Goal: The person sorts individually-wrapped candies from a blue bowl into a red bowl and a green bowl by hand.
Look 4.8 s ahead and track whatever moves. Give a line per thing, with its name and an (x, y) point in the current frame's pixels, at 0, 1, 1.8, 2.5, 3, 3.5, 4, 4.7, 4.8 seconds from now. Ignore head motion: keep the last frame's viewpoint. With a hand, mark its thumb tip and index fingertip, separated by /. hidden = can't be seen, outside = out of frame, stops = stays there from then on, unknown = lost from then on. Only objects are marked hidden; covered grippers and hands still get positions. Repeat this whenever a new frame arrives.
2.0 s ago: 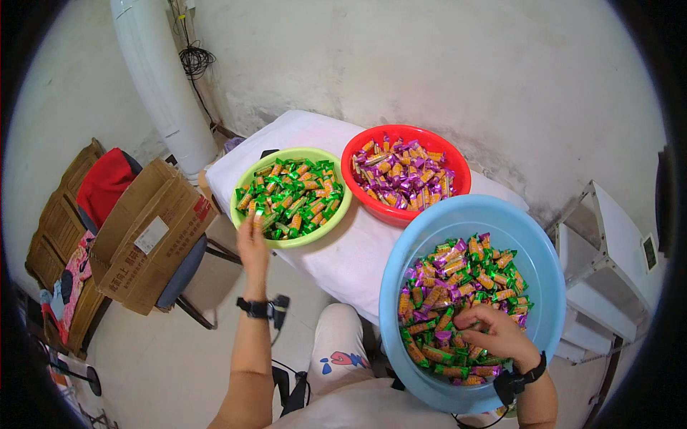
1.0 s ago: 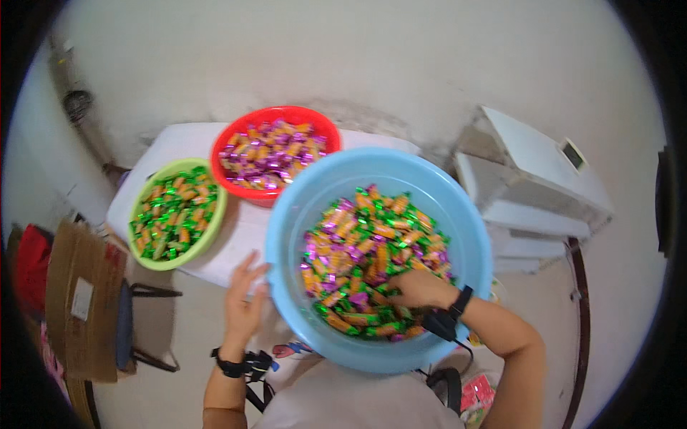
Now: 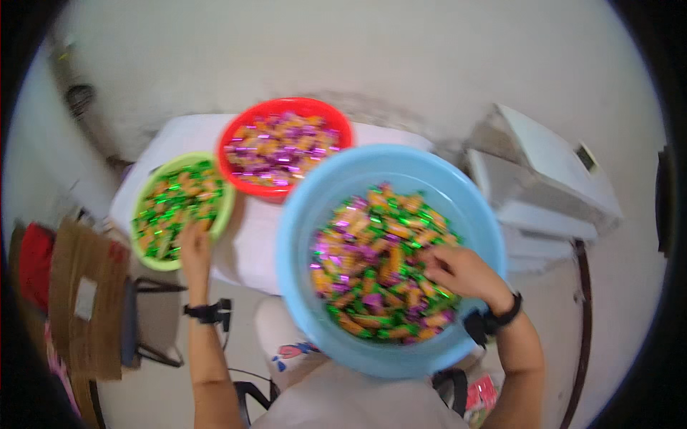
green-wrapped candy: hidden (311, 286) (151, 203) hidden hidden hidden hidden hidden hidden
green-wrapped candy: hidden hidden hidden (369, 310) (246, 247) hidden hidden hidden hidden
green-wrapped candy: hidden hidden hidden hidden hidden (354, 321) (347, 311) (166, 247) (176, 246)
left hand: (204, 235)/(201, 224) (295, 294)/(297, 273) (155, 220)/(150, 201) (265, 302)/(272, 287) (236, 264)/(233, 249) (186, 239)/(179, 226) (291, 313)/(294, 295) (165, 258)/(159, 246) (171, 254)/(167, 244)
right hand: (430, 278)/(428, 265) (337, 295)/(332, 275) (413, 265)/(411, 254) (388, 319)/(376, 301) (368, 308)/(357, 281) (377, 340)/(376, 324) (361, 317)/(355, 304) (373, 317)/(361, 294) (384, 315)/(372, 295)

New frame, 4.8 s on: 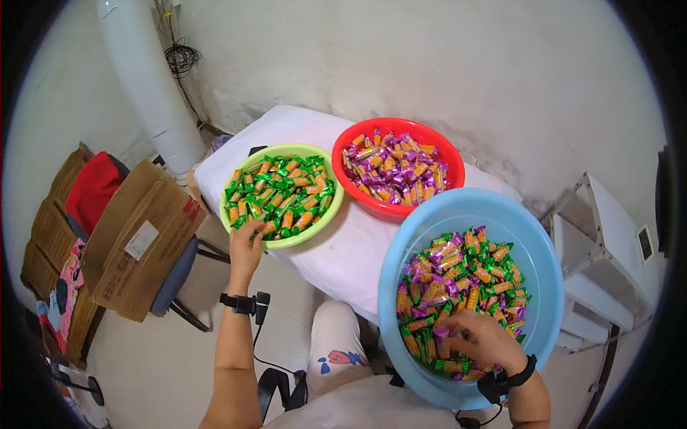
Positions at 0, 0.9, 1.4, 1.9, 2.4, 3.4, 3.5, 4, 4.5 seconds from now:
green-wrapped candy: hidden hidden (419, 326) (278, 224) hidden hidden hidden hidden hidden
green-wrapped candy: hidden hidden hidden hidden hidden (339, 232) (309, 199) hidden hidden
left hand: (258, 234)/(258, 224) (324, 278)/(327, 257) (369, 315)/(377, 294) (286, 241)/(285, 231) (249, 221)/(246, 208) (328, 246)/(330, 230) (302, 212)/(300, 194) (322, 223)/(321, 202) (380, 323)/(392, 306)
right hand: (451, 344)/(447, 324) (406, 337)/(401, 328) (428, 317)/(428, 311) (432, 314)/(431, 298) (458, 346)/(457, 334) (446, 325)/(446, 300) (461, 323)/(462, 302) (470, 343)/(471, 326) (475, 327)/(473, 316)

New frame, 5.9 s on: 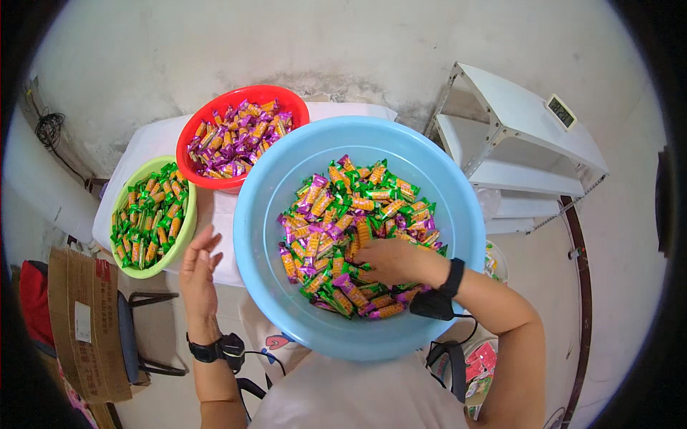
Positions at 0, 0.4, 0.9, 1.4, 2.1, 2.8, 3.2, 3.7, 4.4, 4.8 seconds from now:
green-wrapped candy: hidden (350, 248) (178, 229) (156, 249) hidden hidden hidden hidden hidden hidden
green-wrapped candy: hidden hidden hidden hidden (361, 264) (116, 211) (127, 201) hidden hidden hidden
green-wrapped candy: hidden hidden hidden hidden hidden hidden hidden hidden (269, 256) (145, 172)
left hand: (203, 249)/(208, 232) (249, 274)/(253, 253) (180, 251)/(173, 233) (165, 261)/(161, 250) (225, 276)/(225, 262) (115, 222)/(111, 215) (121, 209)/(118, 200) (166, 258)/(166, 242) (245, 271)/(252, 255) (141, 182)/(138, 170)
right hand: (368, 278)/(357, 260) (354, 258)/(343, 234) (347, 276)/(331, 249) (384, 258)/(377, 242) (379, 263)/(370, 251) (347, 261)/(333, 236) (365, 252)/(358, 233) (360, 270)/(354, 259) (304, 277)/(288, 249) (337, 258)/(326, 235)

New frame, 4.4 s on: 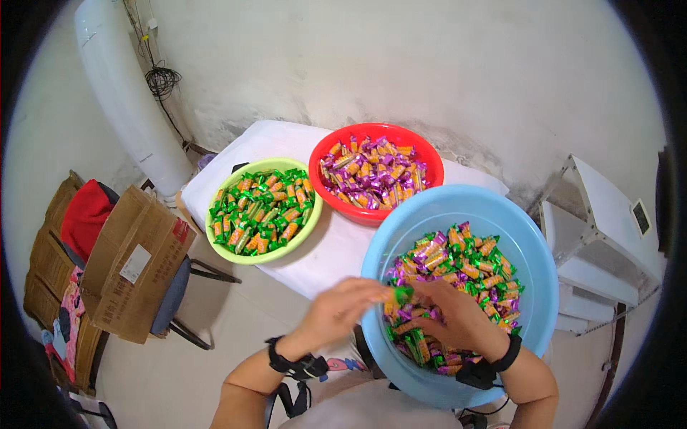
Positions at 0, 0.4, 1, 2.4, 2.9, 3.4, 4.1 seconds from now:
green-wrapped candy: (394, 294) (268, 166) hidden hidden hidden hidden hidden
green-wrapped candy: hidden (410, 325) (410, 325) (410, 325) (410, 325) (418, 309) hidden
left hand: (365, 300)/(380, 288) (261, 174)/(260, 161) (277, 216)/(281, 201) (274, 186)/(273, 176) (296, 222)/(295, 206) (376, 334)/(386, 314) (236, 213)/(227, 201)
right hand: (417, 321)/(414, 293) (442, 311)/(441, 290) (469, 309)/(468, 295) (444, 315)/(445, 299) (433, 330)/(428, 317) (440, 315)/(436, 297) outside/(478, 428)

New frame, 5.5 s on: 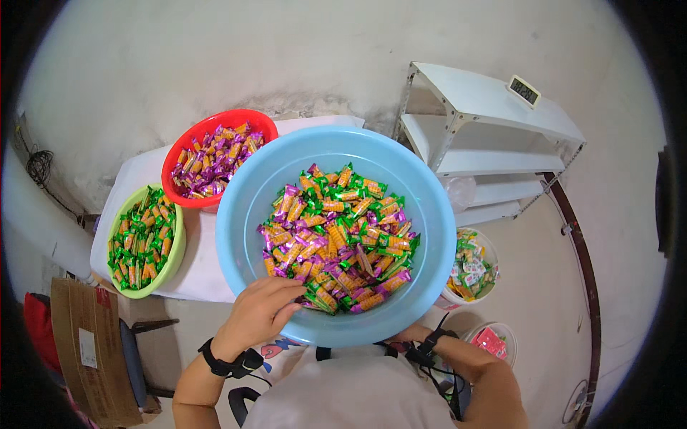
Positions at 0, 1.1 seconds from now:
right hand: (380, 335)/(384, 337) (368, 229)/(366, 222)

